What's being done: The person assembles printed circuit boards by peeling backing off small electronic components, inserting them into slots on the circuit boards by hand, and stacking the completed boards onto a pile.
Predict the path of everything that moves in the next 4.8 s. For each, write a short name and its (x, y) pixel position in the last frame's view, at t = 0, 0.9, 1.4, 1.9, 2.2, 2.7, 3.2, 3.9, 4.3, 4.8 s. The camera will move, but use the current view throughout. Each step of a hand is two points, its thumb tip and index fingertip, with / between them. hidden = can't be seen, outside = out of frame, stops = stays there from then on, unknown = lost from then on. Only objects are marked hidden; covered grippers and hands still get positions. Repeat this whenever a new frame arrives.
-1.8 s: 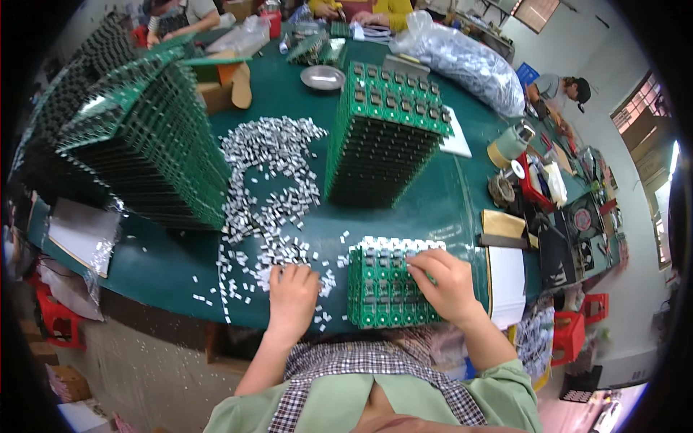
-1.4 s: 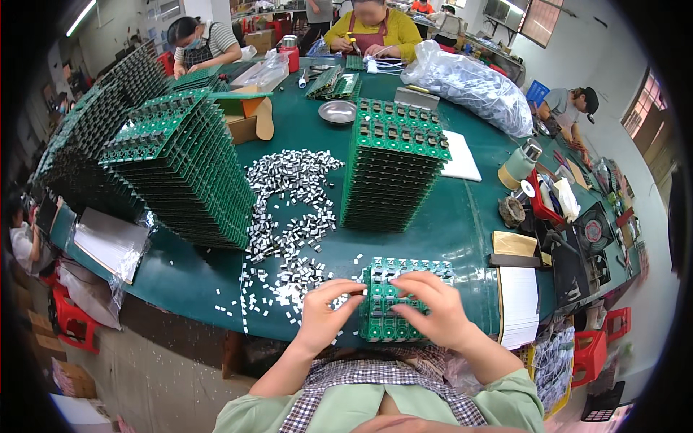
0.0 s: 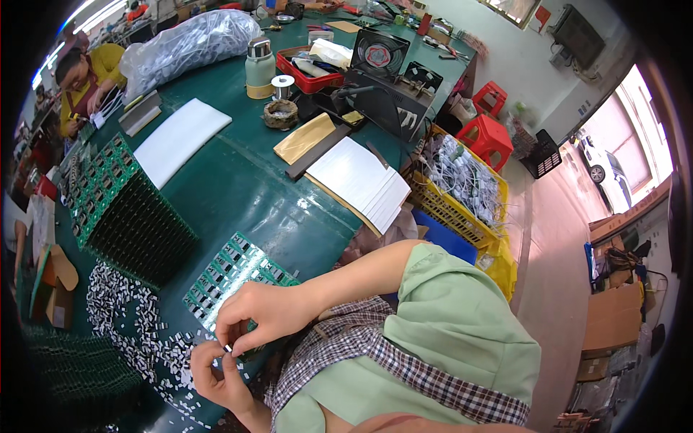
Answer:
small black-and-white foam pad: (227, 349) (224, 274) (227, 274) (224, 279) (215, 285) stops
small black-and-white foam pad: hidden hidden hidden (191, 344) (193, 339) (229, 339) (228, 336) (232, 359) (239, 354) (240, 345)
left hand: (228, 349)/(222, 352) (203, 351)/(189, 343) (203, 341)/(194, 340) (197, 348)/(185, 339) (199, 345)/(178, 333) (239, 342)/(228, 333) (240, 343)/(226, 333) (236, 359)/(224, 354) (244, 353)/(235, 354) (244, 342)/(236, 344)
right hand: (239, 353)/(230, 343) (235, 269)/(226, 265) (244, 267)/(231, 268) (241, 276)/(229, 273) (239, 305)/(217, 300) (245, 335)/(233, 327) (249, 331)/(235, 333) (243, 356)/(233, 348) (250, 347)/(238, 342) (255, 341)/(241, 333)

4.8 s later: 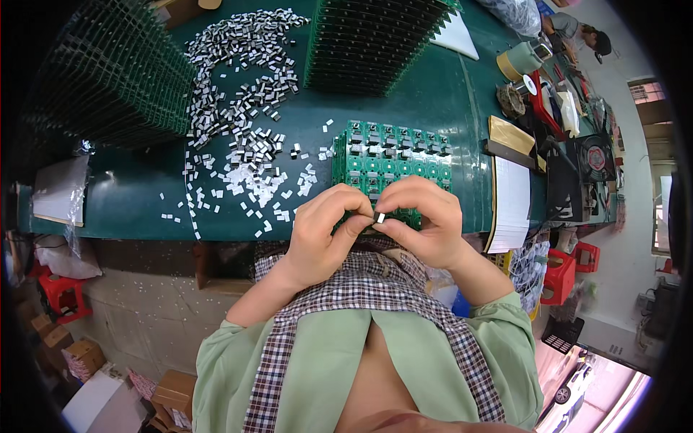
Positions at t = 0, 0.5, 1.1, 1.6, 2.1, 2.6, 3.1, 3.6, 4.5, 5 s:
small black-and-white foam pad: (380, 218) (388, 228) (425, 154) stops
small black-and-white foam pad: hidden hidden hidden (267, 173) (270, 173) (407, 206) (402, 226) (404, 225) (429, 156) (421, 155)
left hand: (369, 216)/(363, 210) (377, 231)/(382, 212) (264, 183)/(260, 171) (262, 179)/(258, 170) (265, 180)/(263, 170) (383, 218)/(387, 185) (388, 233)/(393, 215) (390, 233)/(397, 214) (276, 172)/(261, 149) (270, 164)/(267, 153)
right hand: (377, 224)/(383, 207) (390, 229)/(395, 221) (433, 160)/(433, 153) (430, 161)/(429, 155) (430, 161)/(432, 152) (416, 219)/(415, 200) (415, 232)/(411, 221) (417, 229)/(413, 222) (440, 162)/(439, 153) (431, 163)/(427, 156)

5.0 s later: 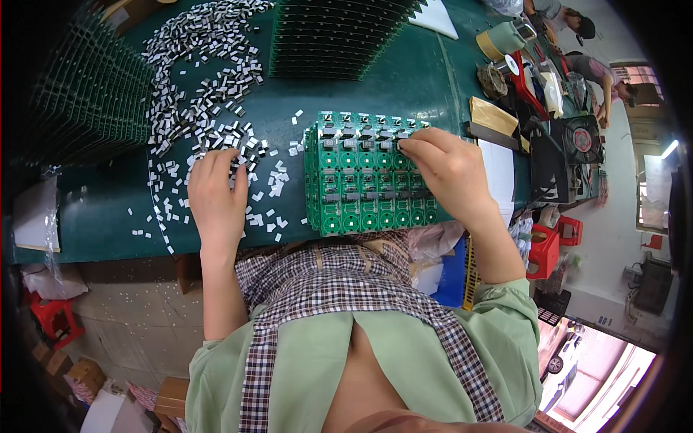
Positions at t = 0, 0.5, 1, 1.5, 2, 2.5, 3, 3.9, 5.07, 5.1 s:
small black-and-white foam pad: hidden (249, 160) (356, 212) (377, 236) (425, 157) (414, 145) stops
small black-and-white foam pad: hidden hidden hidden hidden hidden (251, 158) (274, 172) (369, 228) (380, 241) (381, 241)
left hand: (237, 165)/(233, 153) (245, 167)/(247, 152) (339, 214)/(339, 207) (365, 239)/(364, 227) (273, 188)/(273, 172) (245, 168)/(244, 156) (264, 180)/(271, 159) (355, 233)/(350, 219) (369, 241)/(366, 233) (368, 240)/(365, 233)
right hand: (412, 153)/(408, 146) (420, 150)/(423, 142) (355, 217)/(359, 198) (378, 238)/(384, 226) (428, 164)/(431, 154) (429, 156)/(420, 143) (429, 157)/(420, 144) (371, 228)/(375, 214) (381, 241)/(388, 229) (383, 239)/(389, 226)

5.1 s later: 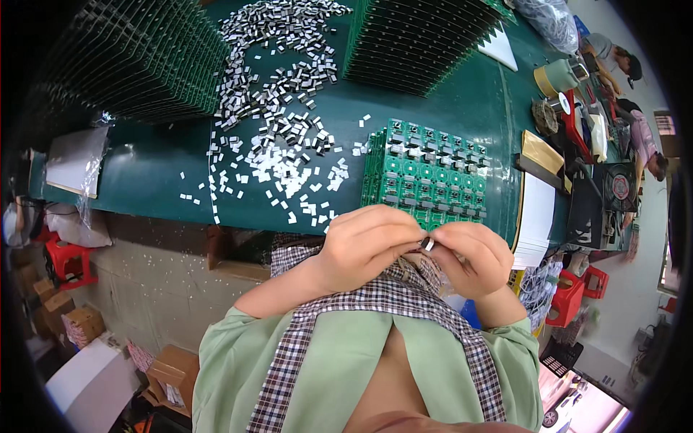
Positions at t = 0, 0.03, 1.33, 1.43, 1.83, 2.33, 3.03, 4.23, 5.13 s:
small black-and-white foam pad: (428, 244) (428, 244) (438, 217) (447, 220) (480, 170) stops
small black-and-white foam pad: hidden hidden hidden hidden hidden (304, 154) (393, 215) (402, 239) (399, 267)
left hand: (414, 245)/(413, 236) (413, 244)/(413, 236) (415, 218)/(423, 209) (419, 220)/(426, 214) (299, 167)/(292, 150) (296, 162)/(298, 150) (388, 225)/(385, 202) (390, 240)/(387, 231) (384, 263)/(388, 255)
right hand: (424, 248)/(434, 235) (426, 246)/(436, 233) (436, 226)/(443, 210) (441, 227)/(449, 214) (484, 178)/(486, 169) (484, 178)/(484, 170) (399, 235)/(405, 204) (402, 243)/(406, 225) (393, 263)/(395, 249)

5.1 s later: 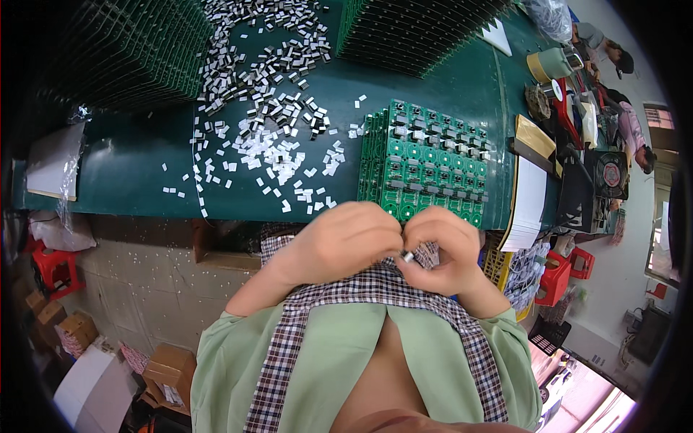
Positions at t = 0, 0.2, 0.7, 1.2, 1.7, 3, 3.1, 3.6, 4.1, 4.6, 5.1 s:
small black-and-white foam pad: (407, 255) (407, 249) (392, 227) (395, 196) hidden (395, 196) stops
small black-and-white foam pad: hidden hidden hidden (277, 154) (379, 223) (394, 230) (397, 231) (398, 235) (399, 229) (425, 202) (416, 199)
left hand: (390, 251)/(396, 243) (388, 249)/(391, 235) (375, 228)/(377, 221) (277, 162)/(272, 148) (367, 226)/(372, 182) (385, 237)/(383, 231) (385, 238)/(384, 229) (379, 234)/(377, 231) (377, 227)/(384, 215) (318, 175)/(323, 156) (283, 132)/(285, 117)
right hand: (400, 251)/(404, 237) (401, 254)/(407, 234) (396, 232)/(402, 220) (405, 202)/(404, 192) (385, 233)/(383, 206) (393, 240)/(404, 227) (393, 238)/(402, 222) (392, 240)/(401, 228) (395, 233)/(403, 221) (421, 208)/(428, 193) (421, 206)/(424, 195)

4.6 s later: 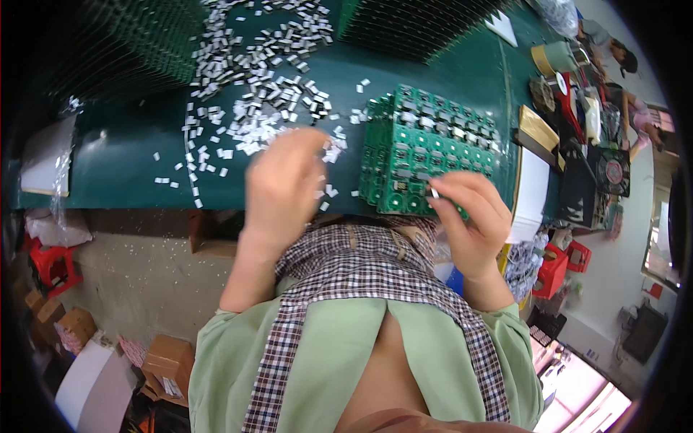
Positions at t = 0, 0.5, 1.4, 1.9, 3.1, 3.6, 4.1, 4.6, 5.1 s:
small black-and-white foam pad: hidden (287, 108) (418, 208) (459, 190) (446, 298) (449, 270) (461, 240) (449, 233) (432, 191)
left hand: (319, 162)/(325, 143) (281, 117)/(283, 102) (402, 211)/(415, 191) (444, 197)/(453, 183) (435, 304)/(437, 301) (436, 274)/(438, 270) (444, 245)/(450, 235) (406, 226)/(416, 226) (294, 105)/(291, 86)
right hand: (427, 199)/(435, 184) (426, 196)/(430, 186) (408, 213)/(427, 198) (447, 195)/(467, 183) (429, 298)/(446, 288) (432, 273)/(450, 260) (450, 241)/(470, 234) (442, 235)/(460, 225) (441, 199)/(444, 189)

